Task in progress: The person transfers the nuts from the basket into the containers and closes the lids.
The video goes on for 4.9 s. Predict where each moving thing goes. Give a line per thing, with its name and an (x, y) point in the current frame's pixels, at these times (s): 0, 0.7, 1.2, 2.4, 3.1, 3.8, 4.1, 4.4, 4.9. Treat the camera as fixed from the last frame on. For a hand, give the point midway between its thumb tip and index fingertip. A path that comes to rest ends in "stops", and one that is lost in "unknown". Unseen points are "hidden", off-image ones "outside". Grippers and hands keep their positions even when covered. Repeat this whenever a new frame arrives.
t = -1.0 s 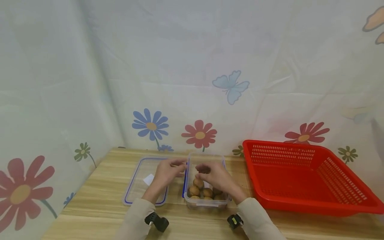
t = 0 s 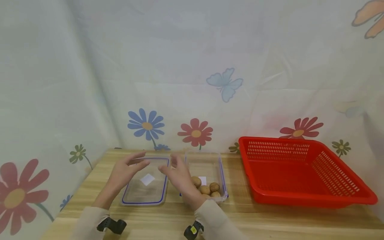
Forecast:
clear lid with blue rim: (147, 181) (147, 180) (143, 181) (140, 171) (163, 166) (182, 163) (188, 163) (194, 163) (201, 162)
left hand: (145, 155) (130, 166) (126, 171) (122, 159) (142, 154) (160, 152) (166, 152) (171, 151) (176, 150)
right hand: (163, 158) (160, 170) (159, 174) (160, 163) (182, 159) (200, 157) (206, 157) (211, 156) (218, 154)

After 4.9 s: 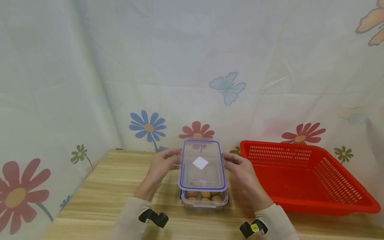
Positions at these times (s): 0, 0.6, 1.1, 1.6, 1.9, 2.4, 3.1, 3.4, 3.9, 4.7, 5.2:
clear lid with blue rim: (202, 165) (205, 163) (206, 157) (207, 149) (206, 148) (206, 150) (205, 158) (206, 163) (206, 168) (201, 173) (201, 174)
left hand: (177, 153) (181, 153) (181, 151) (182, 150) (182, 150) (183, 151) (183, 148) (184, 152) (185, 157) (182, 161) (181, 165)
right hand: (219, 157) (223, 156) (223, 153) (222, 152) (223, 152) (223, 151) (222, 150) (221, 153) (219, 160) (214, 164) (214, 165)

